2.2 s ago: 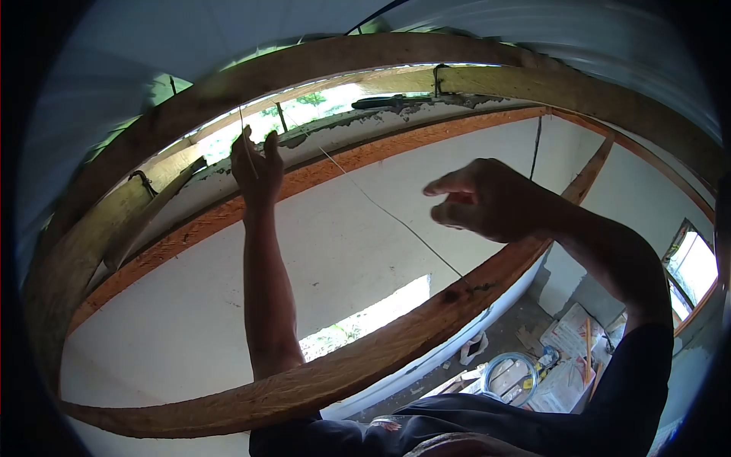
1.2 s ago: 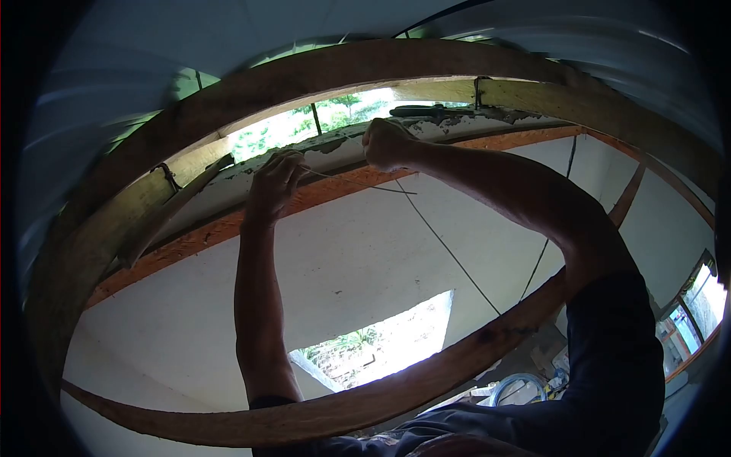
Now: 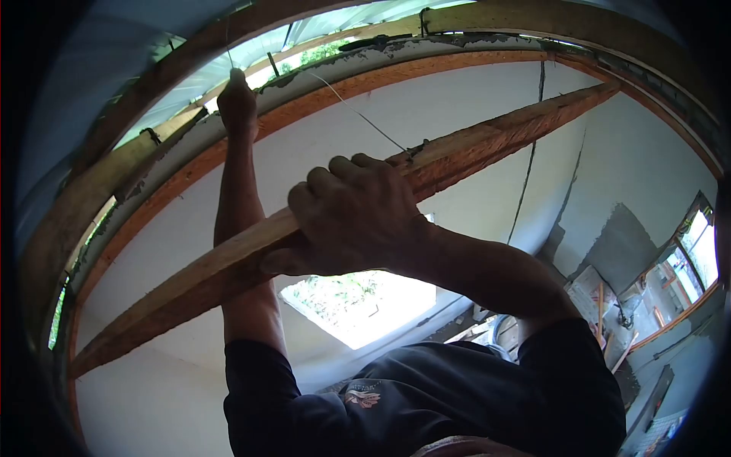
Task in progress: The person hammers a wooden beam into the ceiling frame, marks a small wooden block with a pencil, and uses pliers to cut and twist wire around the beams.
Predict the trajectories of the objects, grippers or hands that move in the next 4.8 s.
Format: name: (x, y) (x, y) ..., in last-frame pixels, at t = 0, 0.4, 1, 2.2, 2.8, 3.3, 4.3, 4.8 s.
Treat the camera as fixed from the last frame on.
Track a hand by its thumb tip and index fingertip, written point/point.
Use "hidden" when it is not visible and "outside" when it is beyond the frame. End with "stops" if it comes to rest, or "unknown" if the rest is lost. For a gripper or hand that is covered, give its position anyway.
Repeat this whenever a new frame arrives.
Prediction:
thin metal tie wire: (331, 89) (334, 79) (325, 78) (246, 93) hidden hidden hidden (306, 116)
left hand: (241, 76)/(245, 85) (247, 67)/(261, 94) (227, 105)/(224, 107) (261, 138)/(254, 126) (288, 128)/(281, 128) (307, 147)/(301, 148) (299, 135)/(297, 149) (305, 138)/(305, 157)
right hand: (285, 259)/(318, 197) (274, 237)/(323, 196) (267, 235)/(307, 186) (402, 238)/(396, 235) (386, 208)/(375, 194) (380, 201)/(363, 191) (376, 274)/(375, 275) (384, 305)/(383, 310)

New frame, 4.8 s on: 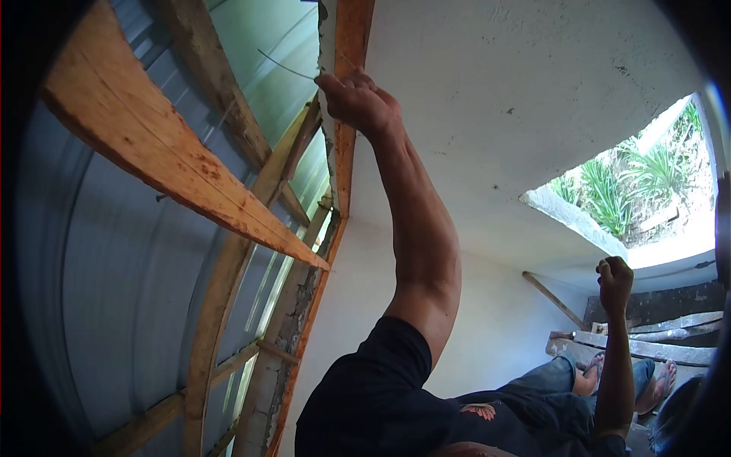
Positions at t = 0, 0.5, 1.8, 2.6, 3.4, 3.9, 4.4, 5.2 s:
thin metal tie wire: (291, 70) (286, 64) hidden hidden hidden hidden hidden (227, 77)
left hand: (322, 79)/(350, 89) (322, 75)/(352, 87) (339, 106)/(365, 109) (370, 70)/(386, 69) (398, 76)/(414, 82) (371, 88)/(390, 95) (337, 94)/(357, 105) (226, 111)/(245, 123)
right hand: (605, 261)/(602, 268) (640, 264)/(636, 267) (598, 388)/(612, 388) (626, 365)/(633, 368) (630, 377)/(648, 355) (625, 375)/(645, 352) (618, 372)/(634, 359) (601, 319)/(604, 314)

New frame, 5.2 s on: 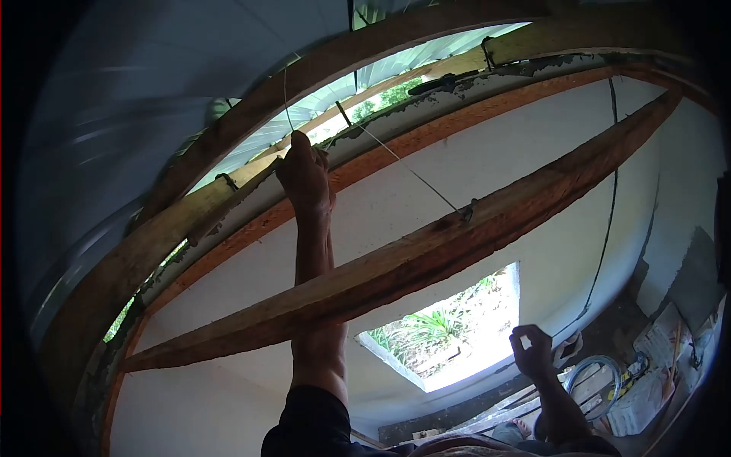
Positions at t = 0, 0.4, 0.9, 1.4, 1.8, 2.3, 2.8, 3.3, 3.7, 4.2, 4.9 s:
thin metal tie wire: (365, 130) (365, 134) (406, 162) (376, 136) (366, 128) (363, 127) (359, 126) (362, 127) (365, 129) (329, 133) (359, 131)
left hand: (296, 135)/(310, 168) (330, 148)/(335, 159) (374, 108)/(368, 106) (342, 101)/(340, 96) (349, 121)/(337, 115) (353, 119)/(340, 116) (354, 117)/(340, 117) (344, 114)/(340, 111) (346, 116)/(339, 113) (346, 113)/(336, 109) (347, 118)/(353, 140)
right hand: (515, 341)/(516, 337) (479, 127)/(476, 120) (381, 143)/(356, 128) (406, 104)/(409, 105) (398, 96)/(410, 102) (406, 96)/(421, 97) (400, 131)/(406, 127) (371, 90)/(371, 89) (349, 99)/(353, 97) (340, 149)/(337, 145) (372, 151)/(377, 145)

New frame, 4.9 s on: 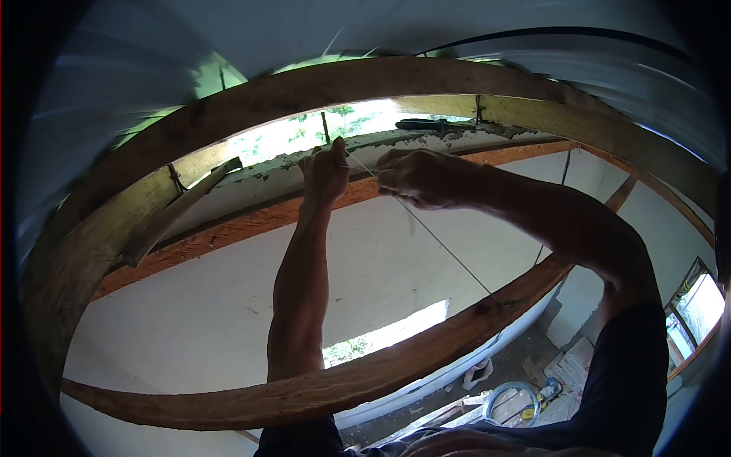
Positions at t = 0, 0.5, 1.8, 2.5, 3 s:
thin metal tie wire: (361, 163) (348, 152) stops
left hand: (343, 141)/(338, 166) (328, 128)/(319, 127) (338, 129)/(329, 116) (334, 100)/(334, 94) (304, 115)/(302, 121)
right hand: (385, 197)/(390, 192) (458, 136)/(462, 143) (412, 164)/(413, 151) (409, 151)/(386, 138) (377, 150)/(387, 145)

